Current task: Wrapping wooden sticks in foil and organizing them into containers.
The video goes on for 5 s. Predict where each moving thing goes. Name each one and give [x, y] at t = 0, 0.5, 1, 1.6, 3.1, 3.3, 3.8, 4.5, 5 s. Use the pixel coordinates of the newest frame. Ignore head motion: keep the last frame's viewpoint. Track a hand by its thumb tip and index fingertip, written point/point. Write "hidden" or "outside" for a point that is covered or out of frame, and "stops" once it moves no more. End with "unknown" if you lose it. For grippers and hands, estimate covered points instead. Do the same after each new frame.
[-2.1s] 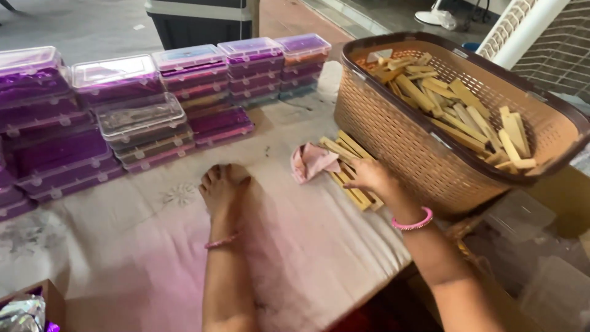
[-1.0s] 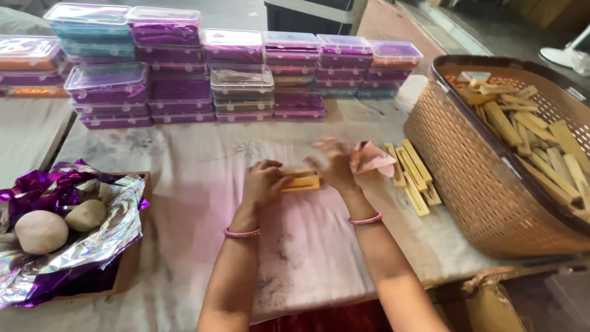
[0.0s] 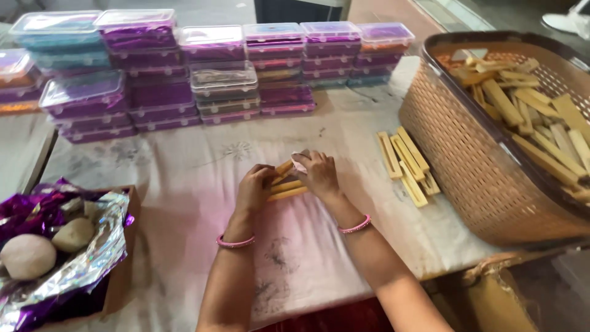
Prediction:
pink cloth: [301, 160] [384, 151] [417, 153] [385, 138] hidden [302, 158] [298, 159] [295, 159] [275, 163]
grooved wooden stick: [284, 170] [335, 141] [335, 141] [335, 141] [278, 176] [282, 169] [282, 171] [284, 169] [294, 160]
grooved wooden stick: [289, 190] [300, 184] [296, 182] [291, 186] [275, 194] stops
grooved wooden stick: hidden hidden hidden [374, 127] [366, 145] stops
left hand: [275, 182]/[276, 174] [293, 192]/[286, 177] [292, 192]/[283, 179] [283, 183]/[275, 169] [273, 183]/[262, 158] [274, 181]/[263, 159] [275, 183]/[265, 161] [274, 181]/[266, 162] [266, 181]/[263, 158]
right hand: [293, 172]/[294, 157] [381, 151]/[392, 147] [414, 156]/[419, 152] [389, 141]/[390, 134] [278, 168]/[278, 169] [302, 157]/[301, 157] [299, 160]/[297, 158] [297, 161]/[295, 157] [277, 180]/[272, 175]

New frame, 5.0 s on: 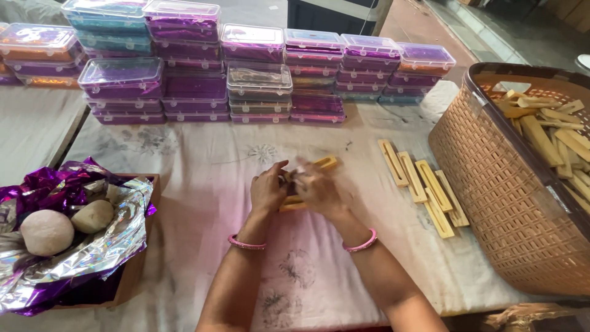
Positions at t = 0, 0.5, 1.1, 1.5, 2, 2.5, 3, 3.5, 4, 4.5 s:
pink cloth: [300, 169] [293, 171] [313, 159] [321, 160] [345, 156] [323, 156] [325, 162] [313, 165] [291, 176] [293, 175]
grooved wooden stick: [315, 167] [317, 169] [302, 172] [302, 172] [304, 171] [302, 172] [296, 167] [293, 167] [301, 163] [304, 166]
grooved wooden stick: [297, 203] [297, 203] [297, 203] [297, 203] [297, 203] [309, 184] [300, 177] [296, 177] [308, 170] [311, 175]
left hand: [287, 184]/[286, 162] [290, 184]/[284, 158] [292, 184]/[284, 157] [290, 183]/[286, 162] [288, 185]/[284, 172] [294, 193]/[287, 172] [286, 191]/[276, 155] [287, 190]/[276, 151] [288, 184]/[278, 152] [294, 198]/[284, 156]
right hand: [299, 186]/[294, 180] [293, 180]/[292, 168] [320, 171]/[309, 160] [323, 169]/[317, 164] [350, 162]/[346, 155] [326, 163]/[323, 158] [326, 169]/[323, 162] [311, 174]/[309, 167] [296, 185]/[284, 178] [299, 179]/[292, 170]

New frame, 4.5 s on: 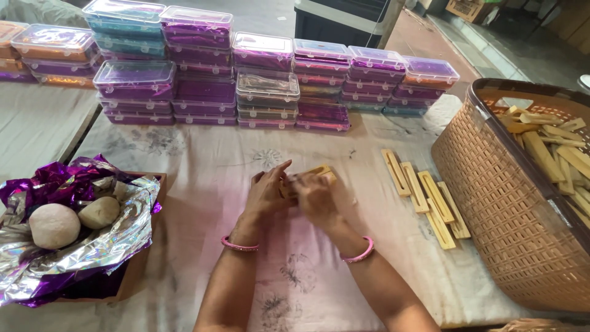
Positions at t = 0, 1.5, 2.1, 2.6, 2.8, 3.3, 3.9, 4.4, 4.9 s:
pink cloth: [297, 181] [293, 176] [300, 168] [309, 170] [291, 181] [308, 167] [305, 157] [341, 152] [345, 146]
grooved wooden stick: [308, 172] [303, 170] [292, 183] [297, 182] [311, 177] [301, 179] [315, 158] [318, 160] [318, 167]
grooved wooden stick: [315, 181] [316, 178] [342, 172] [357, 166] stops
left hand: [296, 204]/[289, 162] [293, 195]/[281, 164] [289, 194]/[284, 165] [291, 193]/[282, 158] [288, 194]/[281, 157] [293, 186]/[288, 167] [288, 173]/[294, 174] [296, 178]/[306, 176] [297, 183]/[307, 174]
right hand: [302, 185]/[296, 176] [297, 188]/[295, 181] [311, 173]/[311, 171] [318, 183]/[312, 171] [299, 193]/[285, 186] [316, 179]/[308, 168] [311, 177]/[308, 160] [323, 173]/[342, 151] [328, 169]/[340, 147]

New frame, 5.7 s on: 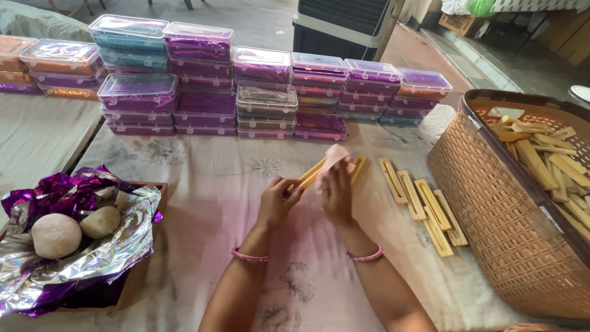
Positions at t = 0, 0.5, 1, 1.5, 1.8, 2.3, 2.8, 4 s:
pink cloth: [335, 159] [314, 169] [321, 170] [292, 184] [323, 172] [324, 171] [292, 184] [292, 193]
grooved wooden stick: [313, 173] [304, 184] [303, 184] [311, 179] [304, 185] [305, 190] [292, 166] [299, 175]
left hand: [303, 191]/[302, 182] [298, 190]/[293, 171] [286, 194]/[282, 165] [293, 194]/[277, 158] [288, 198]/[282, 161] [293, 204]/[296, 174] [284, 179]/[288, 172] [287, 180]/[291, 177]
right hand: [328, 177]/[338, 160] [323, 183]/[320, 173] [320, 188]/[317, 169] [299, 198]/[289, 189] [326, 184]/[321, 170] [322, 186]/[319, 169] [298, 196]/[295, 185] [299, 206]/[292, 197]

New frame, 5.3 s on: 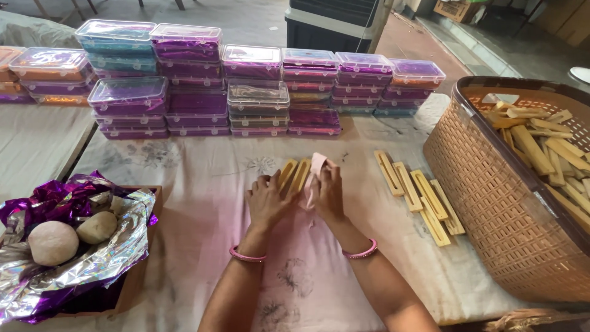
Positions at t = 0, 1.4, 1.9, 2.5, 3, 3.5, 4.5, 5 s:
pink cloth: [318, 168] [317, 170] [312, 176] [317, 171] [299, 183] [323, 173] [336, 173] [315, 180]
grooved wooden stick: [286, 176] [296, 181] [293, 182] [294, 182] [305, 174] [299, 179] [293, 184] [300, 178]
grooved wooden stick: [300, 178] [299, 190] [298, 191] [298, 190] [312, 180] [296, 191] [295, 193] [311, 186]
left hand: [294, 189]/[277, 170] [298, 202]/[273, 162] [300, 200]/[273, 162] [298, 203]/[275, 162] [293, 198]/[274, 159] [299, 201]/[274, 161] [299, 202]/[276, 161] [292, 198]/[275, 163]
right hand: [312, 176]/[319, 162] [315, 178]/[319, 166] [312, 187]/[307, 185] [313, 186]/[306, 177] [297, 196]/[288, 193] [309, 193]/[301, 186] [300, 185]/[300, 175] [295, 197]/[286, 192]

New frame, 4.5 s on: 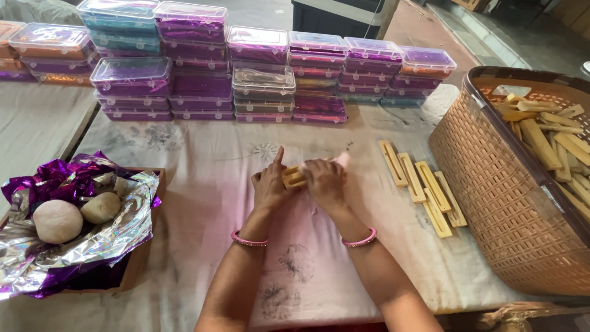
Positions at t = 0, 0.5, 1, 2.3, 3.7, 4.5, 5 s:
pink cloth: [339, 161] [318, 168] [337, 163] [333, 163] [331, 160] stops
grooved wooden stick: [295, 172] [303, 165] [300, 172] [288, 160] [290, 160] [304, 167] [305, 169]
grooved wooden stick: [298, 181] [314, 174] [301, 182] [305, 170] [301, 177] [305, 173] [306, 174]
left hand: [300, 189]/[279, 147] [294, 185]/[277, 149] [303, 191]/[284, 149] [299, 189]/[294, 178] [284, 171]/[272, 151] [295, 175]/[293, 160] [298, 182]/[296, 166]
right hand: [302, 172]/[303, 163] [298, 185]/[288, 179] [316, 167]/[321, 160] [324, 170]/[320, 163] [328, 167]/[324, 160] stops

